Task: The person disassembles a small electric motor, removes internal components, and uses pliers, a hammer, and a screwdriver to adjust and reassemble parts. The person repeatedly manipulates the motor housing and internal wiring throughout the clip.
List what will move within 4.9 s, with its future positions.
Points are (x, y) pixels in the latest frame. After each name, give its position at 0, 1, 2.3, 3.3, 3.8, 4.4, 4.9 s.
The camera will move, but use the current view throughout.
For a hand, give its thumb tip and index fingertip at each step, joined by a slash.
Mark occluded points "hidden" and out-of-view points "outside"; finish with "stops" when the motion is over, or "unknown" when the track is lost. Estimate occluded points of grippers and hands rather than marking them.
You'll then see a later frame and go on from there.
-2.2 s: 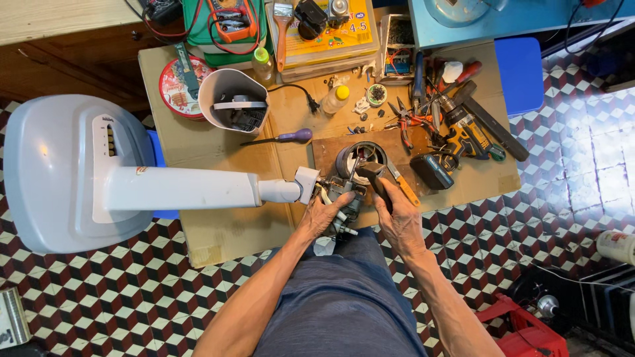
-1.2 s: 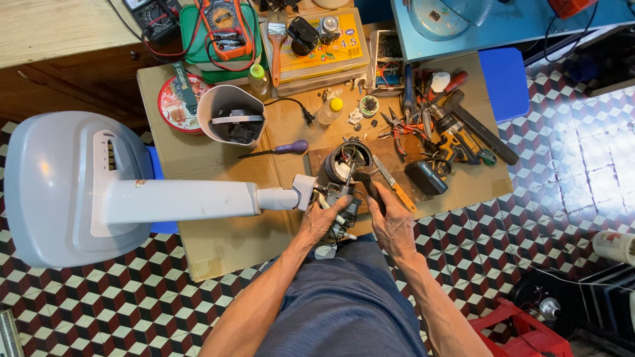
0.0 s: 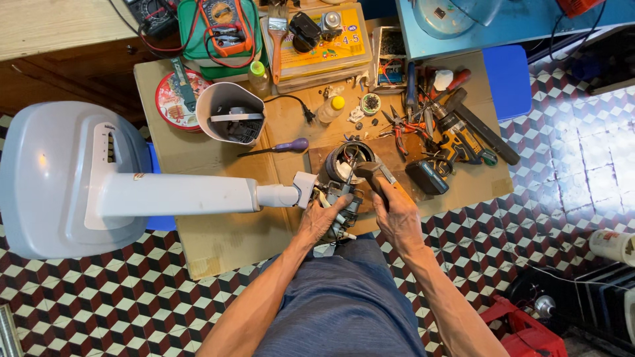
small wooden-handled hammer: (379, 189) (380, 190) (389, 188) (404, 197) (436, 168) (469, 124) (469, 124)
left hand: (350, 200)/(345, 199) (350, 201)/(345, 204) (350, 200)/(342, 199) (348, 199)/(342, 200) (352, 198)/(336, 190) (356, 196)/(341, 196) (344, 189)/(335, 198)
right hand: (377, 195)/(379, 179) (376, 197)/(379, 183) (379, 196)/(383, 181) (393, 200)/(399, 187) (409, 168)/(414, 157) (362, 175)/(350, 176) (349, 176)/(343, 181)

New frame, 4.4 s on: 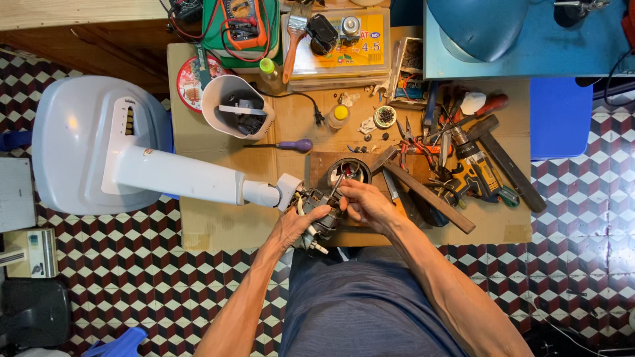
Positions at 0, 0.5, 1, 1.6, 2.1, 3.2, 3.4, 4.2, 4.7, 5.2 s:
electric fan motor: (320, 213) (304, 211) (302, 209) (299, 189) (297, 183) (238, 195) (238, 195) (263, 194) (283, 194) (296, 193)
red-handled long-nose pliers: (409, 143) (409, 143) (409, 143) (409, 143) (409, 143) (417, 141) (418, 140) (403, 151) (385, 150) (423, 156)
round metal can with scraps: (349, 175) (349, 175) (349, 175) (344, 178) (336, 178) stops
left hand: (325, 210)/(321, 204) (305, 201)/(307, 206) (300, 203)/(302, 202) (292, 187)/(300, 183) (292, 185)/(299, 177) (199, 204)/(232, 183) (196, 203)/(229, 182) (236, 190)/(263, 180) (270, 186)/(284, 184) (294, 182)/(298, 185)
right hand: (343, 187)/(333, 185) (326, 187)/(321, 190) (320, 185)/(314, 182) (364, 179)/(365, 162) (377, 166)/(380, 160) (408, 151)/(425, 138) (410, 149)/(424, 139) (396, 138)/(399, 144) (370, 145)/(371, 147) (421, 167)/(412, 151)

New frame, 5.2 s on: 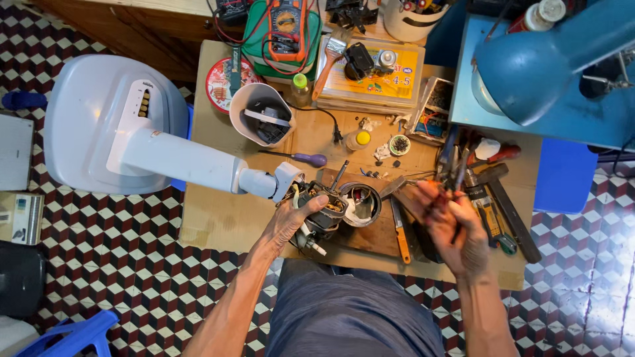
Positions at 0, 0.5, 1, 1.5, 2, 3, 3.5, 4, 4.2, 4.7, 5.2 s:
electric fan motor: (319, 210) (320, 221) (314, 224) (313, 229) (312, 231) (314, 228) (324, 228) (332, 225) (330, 226) (332, 226) (340, 216)
red-handled long-nose pliers: (446, 193) (383, 202) (361, 213) (364, 209) (357, 214) (357, 217) (366, 222) (373, 217) (377, 216) (372, 222) (405, 208)
left hand: (322, 201)/(321, 201) (325, 208)/(322, 207) (315, 215)/(312, 208) (318, 219)/(316, 214) (315, 222)/(314, 224) (315, 223)/(315, 218) (329, 220)/(326, 217) (340, 215)/(335, 217) (338, 218)/(333, 217) (338, 218)/(334, 216) (344, 205)/(335, 204)
right hand: (446, 205)/(437, 188) (397, 204)/(377, 194) (360, 225)/(352, 221) (358, 220)/(357, 229) (350, 231)/(369, 242) (349, 224)/(363, 245) (358, 225)/(363, 244) (367, 219)/(372, 238) (371, 218)/(381, 234) (365, 225)/(365, 241) (394, 213)/(391, 223)

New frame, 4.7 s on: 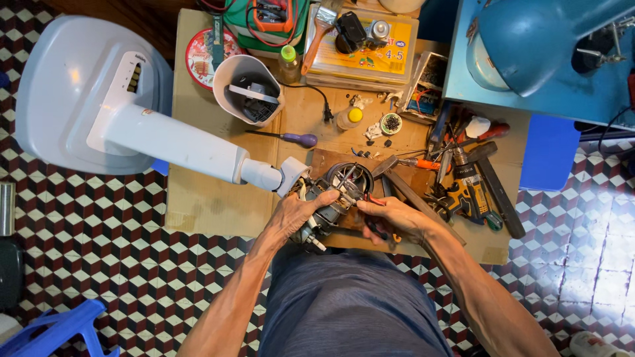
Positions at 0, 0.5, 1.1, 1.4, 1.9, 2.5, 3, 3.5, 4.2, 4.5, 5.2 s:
electric fan motor: (326, 205) (325, 194) (327, 207) (326, 211) (331, 205) (332, 199) (321, 205) (331, 188) (332, 190) (332, 192) (340, 187)
red-handled long-nose pliers: (367, 200) (400, 186) (385, 165) (388, 164) (397, 165) (401, 168) (389, 176) (366, 185) (366, 182) (368, 183) (404, 205)
round metal can with scraps: (350, 180) (350, 180) (351, 170) (354, 170) (362, 167) (372, 167) (360, 182) (346, 193) (342, 197) (343, 197) hidden
left hand: (333, 196)/(328, 196) (339, 183)/(328, 183) (343, 200)/(331, 190) (341, 206)/(329, 196) (350, 197)/(338, 189) (353, 192)/(343, 189) (338, 195)/(325, 187) (348, 176)/(339, 177) (351, 189)/(335, 191) (340, 220)/(315, 190) (359, 209)/(351, 169)
right hand: (360, 203)/(360, 220) (388, 192)/(386, 201) (366, 174)/(374, 178) (368, 172)/(373, 177) (378, 174)/(384, 177) (384, 173)/(387, 176) (378, 189)/(382, 188) (353, 198)/(358, 196) (357, 197)/(358, 191) (359, 197)/(360, 190) (394, 209)/(391, 219)

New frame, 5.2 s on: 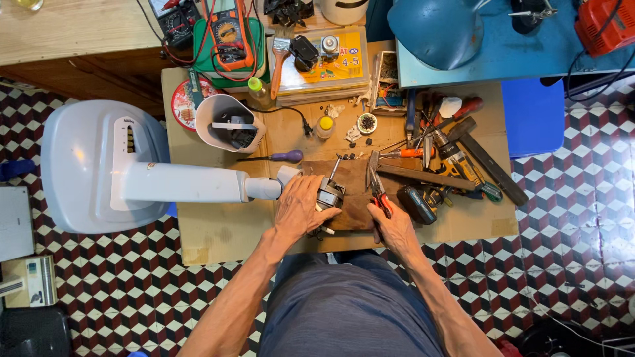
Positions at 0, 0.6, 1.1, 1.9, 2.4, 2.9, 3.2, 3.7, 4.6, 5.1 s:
electric fan motor: (325, 198) (313, 192) stops
red-handled long-nose pliers: (380, 199) (373, 217) (376, 206) (461, 134) outside (434, 139) (395, 140) (400, 144) (472, 98) (441, 124)
left hand: (338, 212)/(322, 177) (322, 159)/(316, 163) (331, 182)/(329, 183) (368, 106)/(370, 107) (413, 101)/(408, 89) (402, 130)/(393, 118) (345, 137)/(340, 114) (320, 122)/(307, 101) (492, 108)/(485, 111) (463, 122)/(454, 131)
right hand: (370, 205)/(372, 216) (362, 223)/(359, 226) (368, 212)/(365, 223) (454, 133)/(447, 141) outside (426, 146)/(426, 142) (390, 143)/(397, 144) (392, 152)/(398, 138) (492, 86)/(470, 93) outside

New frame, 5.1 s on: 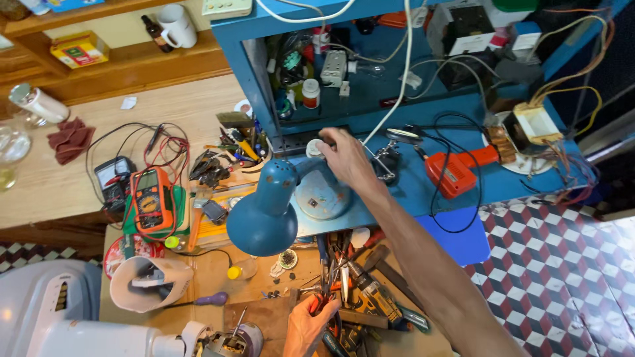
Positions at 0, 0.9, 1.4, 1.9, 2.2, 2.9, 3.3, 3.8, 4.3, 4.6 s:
red-handled long-nose pliers: (321, 300) (288, 307) (267, 319) (267, 319) (267, 319) hidden hidden hidden hidden hidden
white bottle with red label: (316, 151) (332, 311) (300, 330) (293, 330) (279, 334) (270, 327) (271, 329) (267, 311) (267, 313) (266, 316)
white bottle cap: (316, 148) (344, 309) (299, 329) (288, 324) (299, 311) (280, 312) (291, 308) (275, 296) (265, 310) (261, 316)
left hand: (334, 302)/(332, 308) (293, 310)/(289, 315) (282, 356)/(271, 308) (272, 349)/(262, 333) outside/(238, 335) (249, 352)/(239, 326) (244, 356)/(232, 332) (247, 339)/(233, 312) (245, 341)/(237, 307) (247, 340)/(242, 305)
right hand: (319, 143)/(323, 132) (325, 313)/(330, 298) (271, 352)/(265, 321) (254, 330)/(260, 325) (274, 309)/(267, 323) (237, 345)/(245, 337) (250, 333)/(251, 338) (253, 327)/(254, 322) (242, 343)/(243, 332) (221, 356)/(224, 348)

